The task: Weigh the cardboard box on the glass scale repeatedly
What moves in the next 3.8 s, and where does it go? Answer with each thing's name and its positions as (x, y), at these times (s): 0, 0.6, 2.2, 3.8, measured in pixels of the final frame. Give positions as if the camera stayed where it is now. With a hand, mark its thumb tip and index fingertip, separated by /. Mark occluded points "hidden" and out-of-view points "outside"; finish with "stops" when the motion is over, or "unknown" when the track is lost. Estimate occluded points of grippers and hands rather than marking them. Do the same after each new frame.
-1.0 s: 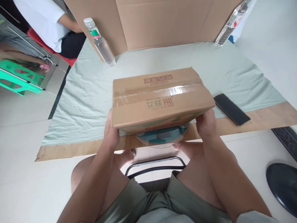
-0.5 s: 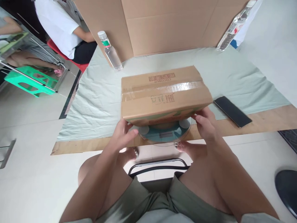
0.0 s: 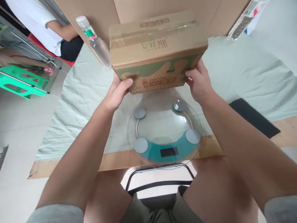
brown and green cardboard box: (158, 56) (160, 65) (160, 66) (184, 118)
left hand: (132, 81)/(132, 74) (132, 75)/(134, 75) (125, 129)/(115, 136) (147, 185)/(125, 124)
right hand: (181, 70)/(185, 62) (180, 82)/(181, 65) (210, 100)/(220, 117) (211, 153)/(236, 108)

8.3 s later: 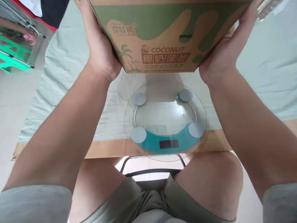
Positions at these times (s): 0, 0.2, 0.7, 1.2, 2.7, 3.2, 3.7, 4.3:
brown and green cardboard box: (165, 28) (164, 31) (166, 43) (168, 39) (168, 39) (167, 46) (165, 42) (194, 129)
left hand: outside (118, 5)/(134, 22) (116, 31)/(140, 35) (100, 90)/(101, 105) (123, 110)/(117, 116) (136, 71)/(125, 37) (26, 23)/(69, 16) outside/(119, 144)
right hand: outside/(204, 14) (224, 16)/(196, 24) (216, 37)/(190, 37) (232, 86)/(231, 88) (211, 84)/(216, 79) (189, 79)/(208, 40) (213, 90)/(227, 8) (207, 172)/(254, 127)

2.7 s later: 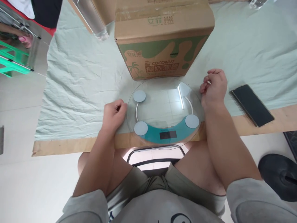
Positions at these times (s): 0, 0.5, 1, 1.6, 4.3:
brown and green cardboard box: (162, 39) (162, 45) (158, 46) (182, 120) (175, 97)
left hand: (125, 107)/(120, 113) (135, 71)/(123, 39) (47, 42)/(75, 29) (125, 196)/(125, 133) (126, 143)/(128, 115)
right hand: (205, 78)/(209, 73) (184, 76)/(200, 36) (201, 85)/(209, 16) (200, 155)/(234, 115) (213, 133)/(207, 115)

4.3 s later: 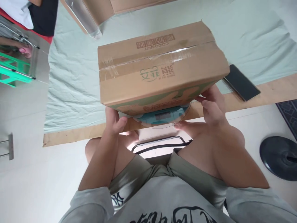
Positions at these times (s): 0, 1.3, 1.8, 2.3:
brown and green cardboard box: (160, 73) (146, 42) stops
left hand: (123, 121)/(124, 101) (125, 60)/(119, 49) (110, 71)/(109, 80) (110, 90)/(98, 102)
right hand: (199, 105)/(193, 90) (175, 59)/(171, 45) unknown

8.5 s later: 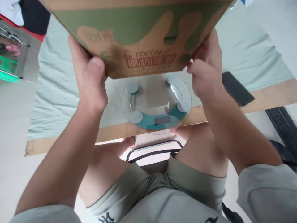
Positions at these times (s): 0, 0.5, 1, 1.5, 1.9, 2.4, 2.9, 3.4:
brown and green cardboard box: hidden (145, 29) (146, 32) (146, 46) (146, 46) (146, 46) (146, 46) (147, 50)

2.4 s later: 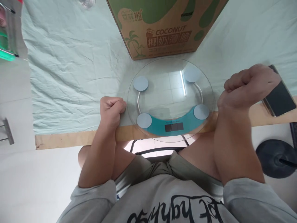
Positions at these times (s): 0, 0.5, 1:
left hand: (125, 104)/(107, 111) (112, 76)/(109, 83) (128, 45)/outside
right hand: (253, 69)/(249, 89) (239, 47)/(241, 42) (209, 45)/(214, 1)

